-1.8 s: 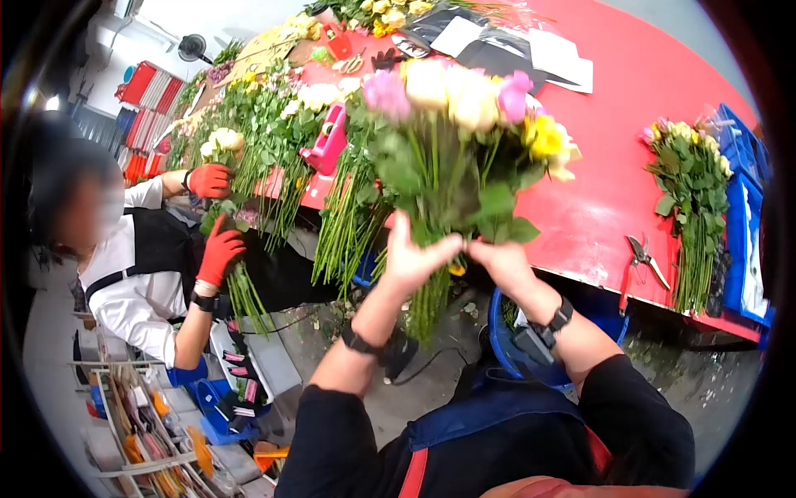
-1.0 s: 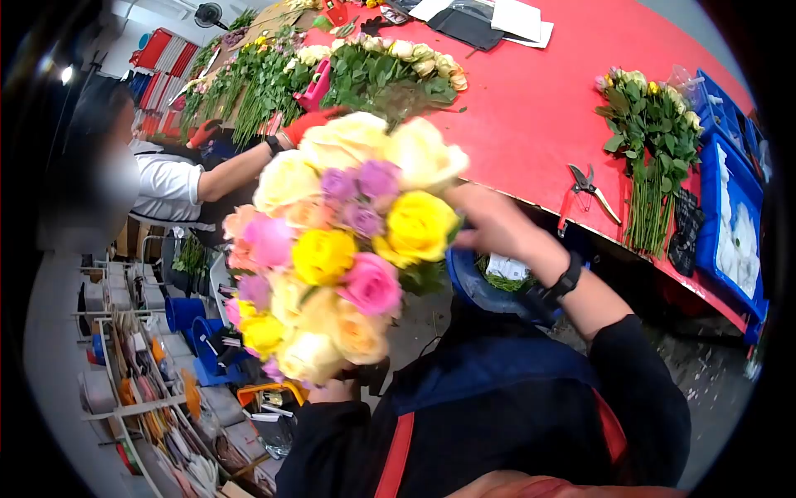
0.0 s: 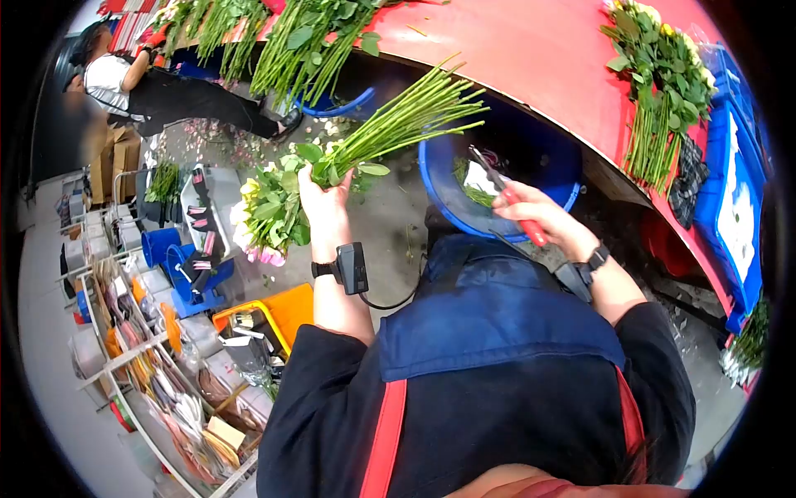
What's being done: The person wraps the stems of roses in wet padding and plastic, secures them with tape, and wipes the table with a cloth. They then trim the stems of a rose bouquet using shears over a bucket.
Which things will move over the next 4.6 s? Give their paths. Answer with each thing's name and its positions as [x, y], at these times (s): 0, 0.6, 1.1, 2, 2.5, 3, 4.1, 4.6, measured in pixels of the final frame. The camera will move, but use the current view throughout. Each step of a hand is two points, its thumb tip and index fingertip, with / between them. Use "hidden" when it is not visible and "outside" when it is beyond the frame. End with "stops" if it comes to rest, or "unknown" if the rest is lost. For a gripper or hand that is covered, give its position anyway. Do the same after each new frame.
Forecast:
mixed rose bouquet: [333, 168] [350, 189] [364, 184] [369, 186] [377, 199] [384, 201] [385, 189] [386, 175]
red-handled pruning shears: [504, 189] [506, 202] [510, 201] [507, 205] [498, 198] [496, 200] [501, 186] [501, 179]
left hand: [310, 164]/[319, 153] [360, 168]/[370, 162] [350, 173]/[361, 165] [344, 180]/[355, 173] [348, 193]/[361, 186] [352, 197]/[366, 193] [363, 189]/[372, 189] [356, 180]/[369, 176]
right hand: [506, 211]/[495, 194] [496, 209]/[493, 205] [504, 207]/[499, 205] [505, 213]/[498, 209] [494, 212]/[489, 206] [488, 208]/[484, 194] [496, 197]/[492, 166] [496, 193]/[491, 172]

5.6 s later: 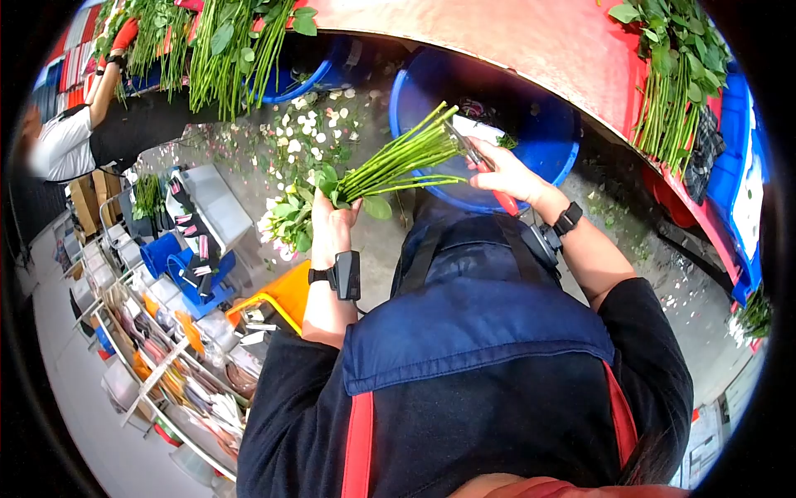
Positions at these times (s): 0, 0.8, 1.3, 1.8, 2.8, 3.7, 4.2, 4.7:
mixed rose bouquet: [345, 187] [320, 188] [349, 44] hidden [696, 57] stops
red-handled pruning shears: [480, 162] [524, 38] [543, 28] stops
mixed rose bouquet: hidden hidden hidden hidden outside outside outside [393, 95]
left hand: [327, 180]/[339, 176] [290, 186]/[298, 175] [399, 41]/[408, 22] [681, 90]/[661, 69] outside outside [254, 67]/[206, 27] [378, 198]/[369, 163]
right hand: [473, 182]/[462, 143] [522, 59]/[542, 26] [546, 159]/[574, 96] [711, 165]/[725, 166] outside outside [282, 33]/[287, 10] [449, 160]/[456, 129]

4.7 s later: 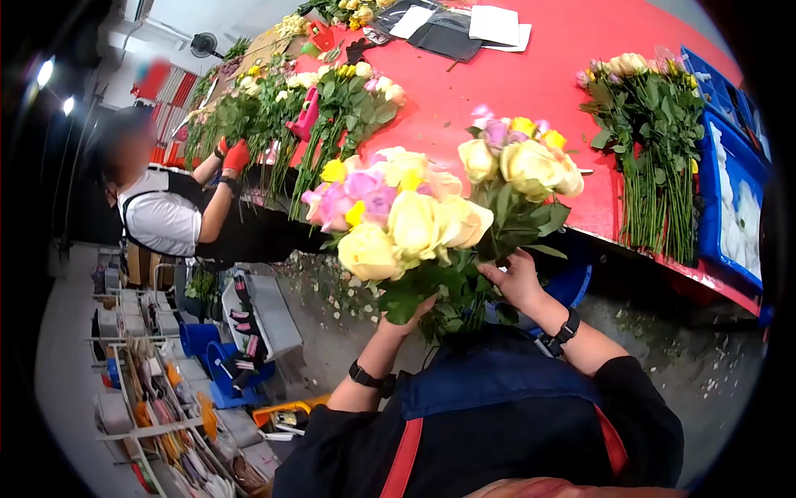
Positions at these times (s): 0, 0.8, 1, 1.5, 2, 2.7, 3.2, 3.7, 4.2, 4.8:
red-handled pruning shears: [544, 174] [544, 174] [544, 174] [544, 174] [553, 171] [533, 268] [508, 328] [477, 291] [483, 310] [478, 301]
mixed rose bouquet: [448, 230] [408, 327] [386, 315] [355, 295] [325, 287] [353, 262] [359, 251] [361, 260] stops
left hand: [435, 293]/[432, 271] [404, 370]/[401, 339] [394, 362]/[391, 329] [375, 340]/[372, 316] [337, 305]/[347, 286] [325, 256]/[333, 248] [345, 248]/[342, 241] [348, 254]/[352, 249] stops
right hand: [479, 268]/[483, 250] [453, 355]/[439, 343] [425, 347]/[407, 333] [381, 333]/[394, 317] [492, 213]/[495, 179] [511, 293]/[509, 275] [487, 338]/[488, 323] [456, 303]/[455, 296] [466, 324]/[464, 309] [458, 315]/[459, 304]

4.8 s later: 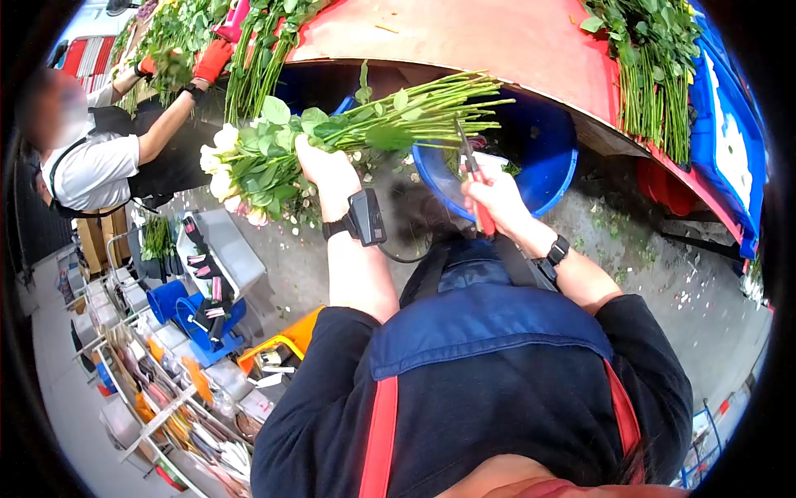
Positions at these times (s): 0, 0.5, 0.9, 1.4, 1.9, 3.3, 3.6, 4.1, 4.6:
red-handled pruning shears: [474, 174] [480, 159] [477, 168] [469, 158] [483, 173] [486, 161] [470, 145] [467, 149] [468, 154]
mixed rose bouquet: [330, 137] [339, 142] [340, 144] [338, 145] [342, 150] [342, 156] [339, 158] [338, 168] [333, 173]
left hand: [308, 132]/[313, 127] [336, 139]/[324, 136] [331, 142]/[330, 135] [348, 151]/[331, 139] [346, 153]/[330, 143] [315, 150]/[330, 140] [313, 150]/[331, 138] [309, 159]/[327, 145] [312, 163]/[328, 151]
right hand: [464, 186]/[460, 174] [468, 167]/[467, 164] [471, 178]/[467, 171] [461, 166]/[454, 159] [478, 185]/[474, 166] [478, 170]/[472, 147] [461, 155]/[460, 148] [458, 160]/[457, 149] [461, 166]/[464, 164]

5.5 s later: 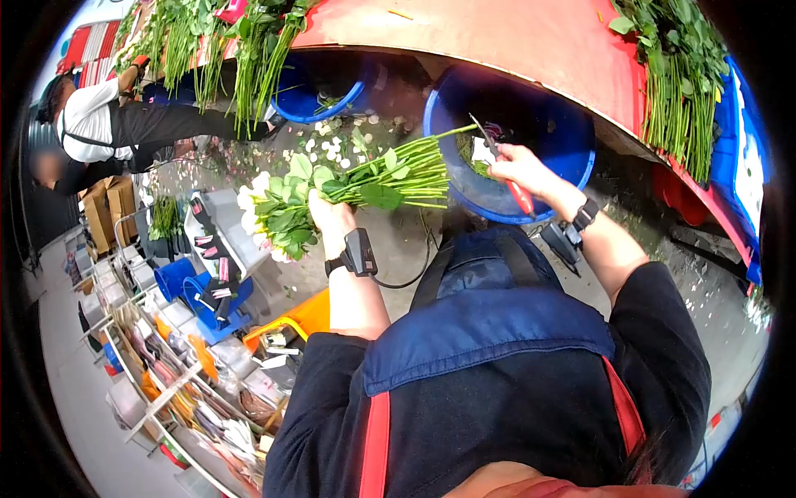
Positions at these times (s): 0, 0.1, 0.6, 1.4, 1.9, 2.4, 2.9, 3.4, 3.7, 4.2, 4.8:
red-handled pruning shears: [500, 159] [493, 161] [470, 177] [544, 57] stops
mixed rose bouquet: [336, 190] [335, 193] [344, 192] [391, 125] [596, 21] [750, 156] [756, 187] [707, 102] [704, 86] [701, 96] [701, 96]
left hand: [311, 183]/[323, 169] [313, 186]/[325, 173] [322, 183]/[334, 168] [411, 118]/[425, 104] [678, 92]/[673, 74] [679, 122]/[672, 116] [682, 187]/[678, 179] [551, 155]/[545, 155] [481, 176]/[477, 177] [276, 64]/[270, 62] [274, 20]/[263, 25]
right hand: [489, 172]/[491, 168] [483, 174]/[485, 173] [464, 188]/[465, 183] [546, 176]/[551, 107] [650, 198]/[670, 179] [732, 209]/[743, 204] [736, 225]/[746, 224] [708, 156]/[722, 160] [702, 152]/[719, 148] [730, 158]/[737, 167] [317, 9]/[319, 13]

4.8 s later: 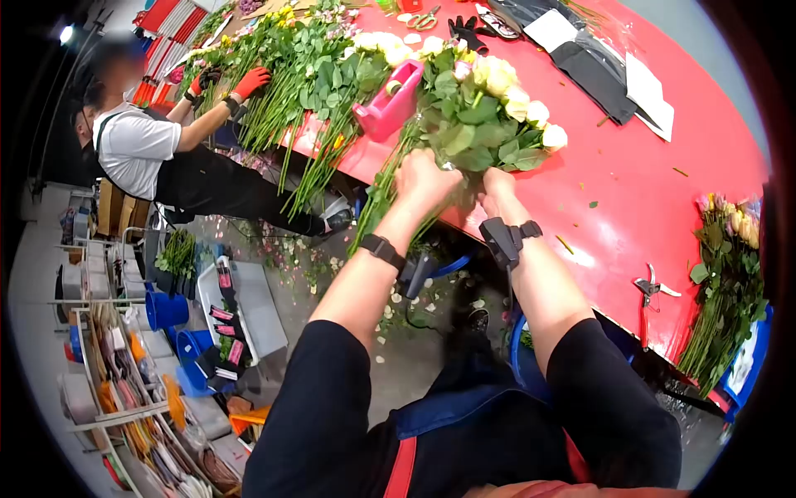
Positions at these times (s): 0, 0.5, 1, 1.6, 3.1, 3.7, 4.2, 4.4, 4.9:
red-handled pruning shears: [649, 291] [649, 291] [649, 291] [649, 291] [593, 408] [596, 411] [590, 413] [592, 407] [590, 405]
mixed rose bouquet: [460, 143] [549, 251] [561, 330] [531, 352] [528, 371] [532, 376] [513, 372] [513, 384] [510, 383]
left hand: [456, 174]/[433, 166] [498, 301]/[501, 272] [526, 401]/[533, 376] [518, 424]/[518, 410] [533, 364]/[538, 350] [542, 381]/[535, 362] [519, 376]/[510, 357] [524, 391]/[517, 372] [517, 392]/[515, 376]
right hand: [480, 164]/[478, 167] [527, 273]/[539, 250] [547, 365]/[549, 343] [591, 391]/[592, 354] [587, 426]/[585, 413] [592, 427]/[589, 416] [587, 429]/[583, 414] [586, 425]/[585, 413] [587, 421]/[586, 410]

